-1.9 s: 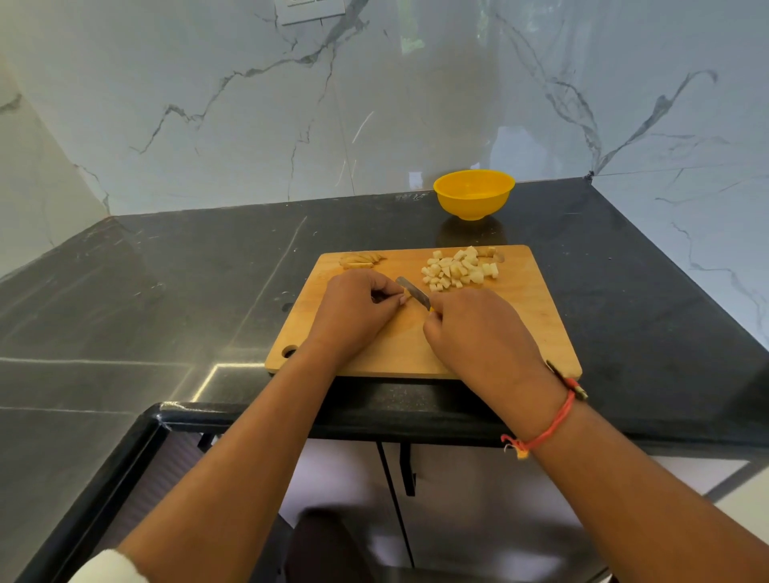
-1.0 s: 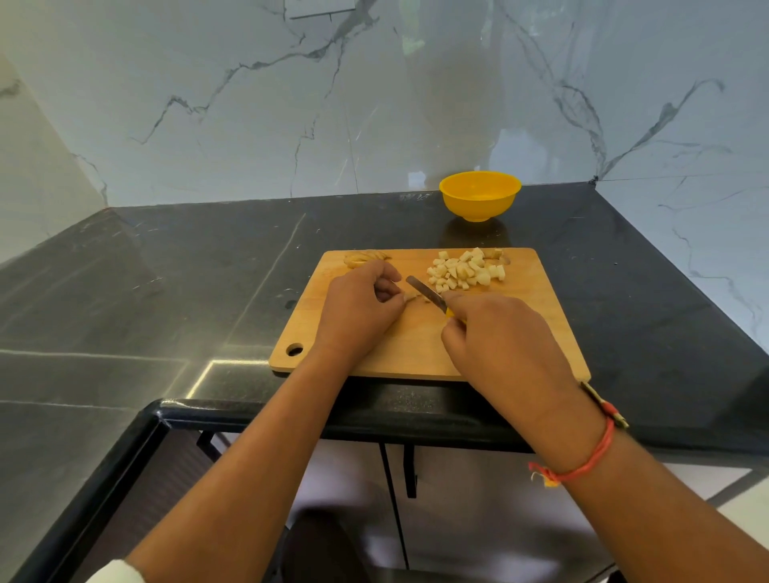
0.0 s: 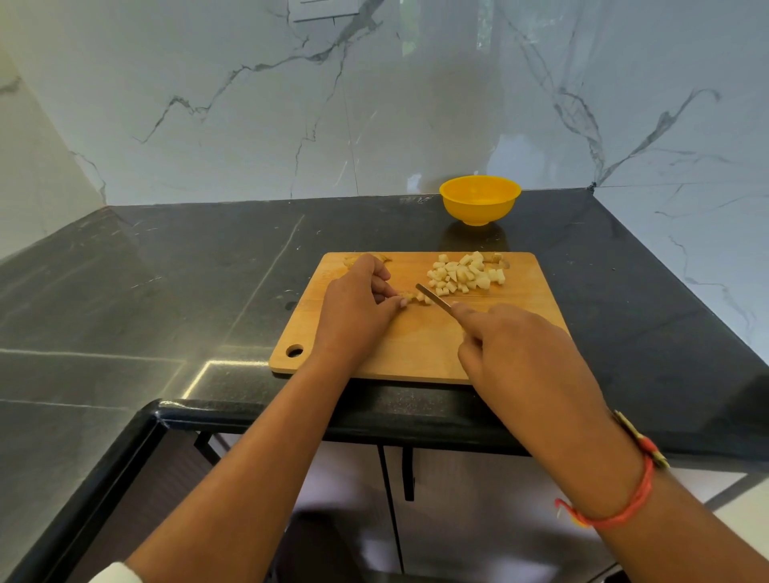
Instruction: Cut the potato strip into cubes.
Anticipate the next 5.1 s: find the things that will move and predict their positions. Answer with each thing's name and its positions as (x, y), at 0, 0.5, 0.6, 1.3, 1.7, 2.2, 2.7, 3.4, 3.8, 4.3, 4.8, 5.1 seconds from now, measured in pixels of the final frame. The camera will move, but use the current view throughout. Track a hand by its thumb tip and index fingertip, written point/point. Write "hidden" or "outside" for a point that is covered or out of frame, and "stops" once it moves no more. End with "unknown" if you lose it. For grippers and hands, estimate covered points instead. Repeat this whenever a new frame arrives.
yellow-handled knife: (447, 308) (421, 307) (418, 306) (441, 309) (414, 308) (409, 311) (448, 312) (501, 301) (492, 295) (434, 291) (443, 293) (442, 309)
potato strip: hidden hidden hidden hidden hidden hidden hidden (350, 280) (350, 280) (348, 283) (402, 301) (403, 303)
left hand: (407, 297)/(391, 277) (398, 296)/(387, 280) (398, 297)/(387, 281) (399, 298)/(385, 279) (393, 299)/(384, 278) (393, 298)/(381, 282) (394, 298)/(389, 278) (448, 289)/(432, 269) (452, 283)/(431, 262) (353, 282)/(347, 284) (404, 295)/(400, 289) (402, 300)/(400, 295)
right hand: (461, 318)/(443, 279) (430, 311)/(415, 283) (425, 306)/(411, 278) (455, 321)/(434, 280) (420, 311)/(407, 281) (422, 316)/(401, 284) (469, 329)/(449, 286) (511, 309)/(498, 274) (500, 302)/(492, 269) (442, 294)/(435, 266) (448, 295)/(445, 264) (448, 309)/(438, 276)

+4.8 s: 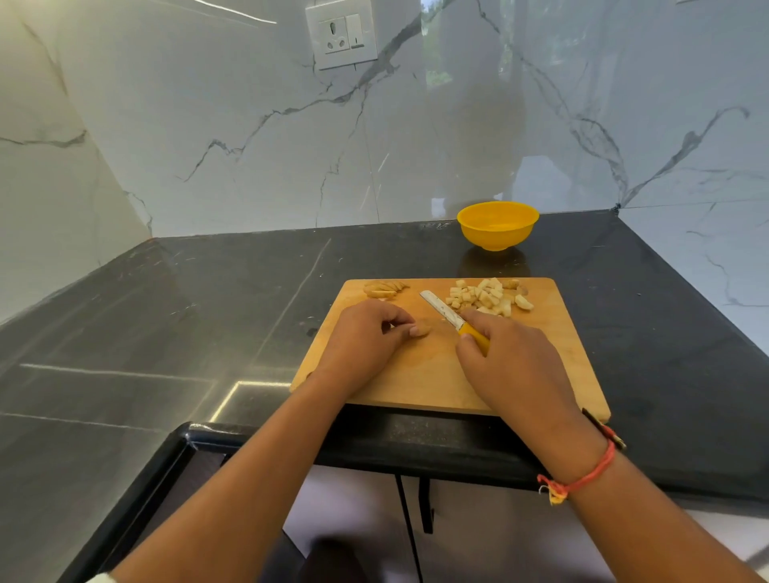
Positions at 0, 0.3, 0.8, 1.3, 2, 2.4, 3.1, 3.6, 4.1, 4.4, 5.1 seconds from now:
yellow-handled knife: (458, 322) (456, 338) (441, 341) (454, 356) (424, 336) (447, 364) (419, 341) (448, 346) (490, 331) (503, 328) (456, 323)
left hand: (420, 323)/(416, 317) (418, 328)/(417, 323) (418, 326)/(418, 321) (419, 326)/(417, 322) (409, 327)/(411, 325) (411, 328)/(409, 327) (402, 329)/(406, 328) (404, 329)/(405, 324) (434, 322)/(426, 312) (464, 308)/(456, 298) (365, 293)/(371, 282)
right hand: (462, 324)/(459, 293) (461, 339)/(452, 305) (448, 341)/(433, 316) (472, 365)/(450, 320) (434, 340)/(416, 316) (459, 371)/(438, 326) (431, 348)/(411, 310) (465, 369)/(444, 321) (494, 342)/(486, 303) (507, 342)/(503, 303) (461, 332)/(456, 299)

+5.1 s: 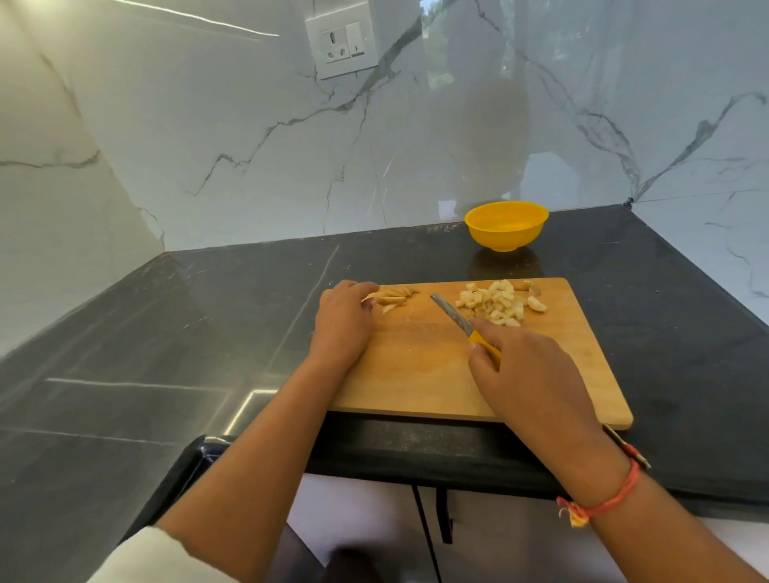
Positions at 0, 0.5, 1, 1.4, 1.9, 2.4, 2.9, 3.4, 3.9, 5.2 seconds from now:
yellow-handled knife: (467, 328) (466, 330) (473, 327) (472, 338) (459, 339) (482, 350) (453, 341) (464, 353) (459, 339) (519, 347)
potato strip: (384, 298) (389, 300) (439, 329) (443, 330) (439, 331) (437, 333) (432, 333) (432, 332) (431, 332) hidden
left hand: (374, 299)/(380, 288) (383, 299)/(385, 301) (432, 325)/(436, 319) (440, 327)/(439, 325) (439, 326)/(439, 326) (434, 327)/(437, 320) (432, 329)/(421, 312) (432, 329)/(420, 314) (428, 330)/(420, 315) (464, 324)/(452, 311)
right hand: (473, 337)/(466, 303) (469, 338)/(467, 304) (476, 334)/(475, 303) (477, 342)/(471, 307) (471, 345)/(453, 329) (496, 358)/(474, 321) (460, 343)/(443, 311) (478, 360)/(454, 321) (466, 340)/(447, 305) (535, 356)/(512, 312)

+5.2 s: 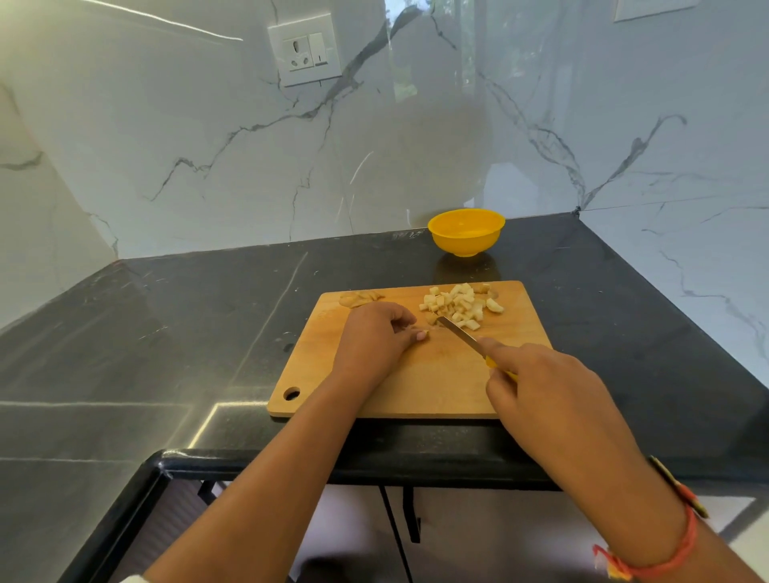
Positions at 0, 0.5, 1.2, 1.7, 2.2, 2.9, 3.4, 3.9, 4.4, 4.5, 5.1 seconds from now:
yellow-handled knife: (476, 346) (459, 333) (426, 327) (428, 326) (430, 326) (430, 325) (431, 326) (435, 325) (430, 337) (429, 337) (412, 330)
potato strip: hidden hidden hidden hidden hidden hidden (363, 306) (370, 325) (395, 323) stops
left hand: (427, 327)/(416, 314) (396, 308)/(386, 291) (372, 303)/(366, 289) (370, 302)/(368, 288) (374, 298)/(371, 289) (373, 299)/(371, 290) (365, 288)/(370, 273) (401, 330)/(398, 300) (390, 323)/(390, 317) stops
right hand: (490, 354)/(469, 313) (463, 340)/(448, 300) (427, 334)/(422, 301) (428, 334)/(426, 303) (429, 335)/(427, 304) (429, 335)/(426, 306) (429, 331)/(427, 303) (435, 327)/(434, 298) (433, 340)/(426, 305) (432, 340)/(424, 306) (419, 330)/(403, 309)

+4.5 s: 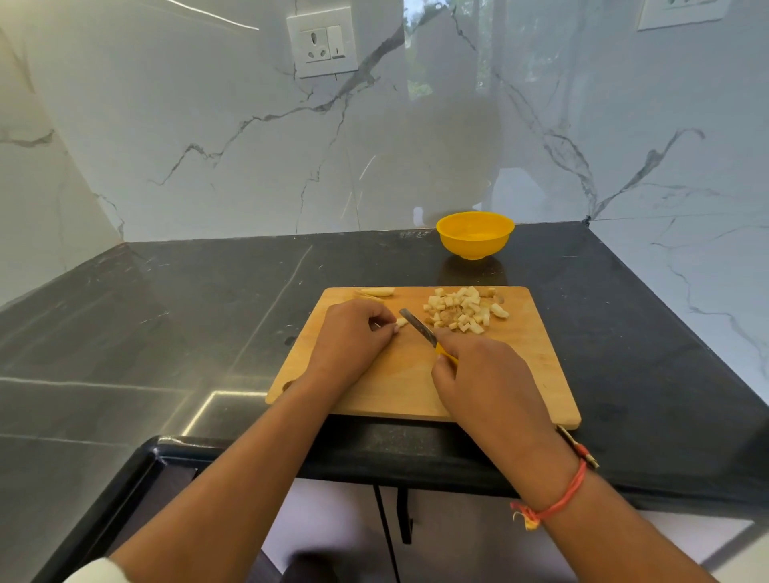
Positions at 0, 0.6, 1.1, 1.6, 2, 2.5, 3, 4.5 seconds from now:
yellow-handled knife: (433, 339) (416, 331) (431, 331) (411, 333) (420, 342) (415, 331) (405, 333) (407, 343)
right hand: (436, 342)/(430, 307) (424, 331)/(407, 309) (441, 341)/(426, 308) (411, 331)/(401, 307) (429, 346)/(410, 322) (420, 332)/(406, 298) (408, 337)/(395, 311) (419, 352)/(402, 331)

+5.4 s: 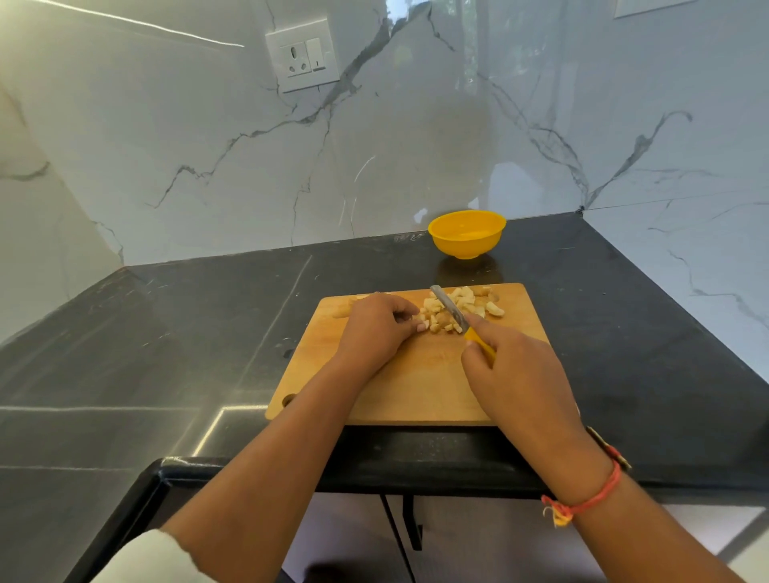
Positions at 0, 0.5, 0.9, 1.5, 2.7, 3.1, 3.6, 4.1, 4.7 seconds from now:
yellow-handled knife: (463, 323) (442, 328) (435, 332) (437, 332) (435, 332) (435, 333) (432, 345) (421, 341) (438, 352)
potato strip: (371, 298) (371, 298) (380, 297) (374, 291) (393, 337) (403, 329) stops
left hand: (424, 320)/(416, 306) (367, 297)/(361, 283) (381, 296)/(379, 294) (367, 287)/(371, 288) (393, 339)/(393, 333) (404, 333)/(398, 314) (403, 331)/(395, 316) stops
right hand: (467, 332)/(462, 296) (442, 336)/(436, 302) (433, 340)/(431, 306) (431, 340)/(432, 306) (438, 338)/(439, 305) (436, 339)/(437, 307) (436, 345)/(427, 318) (424, 338)/(413, 319) (460, 356)/(435, 324)

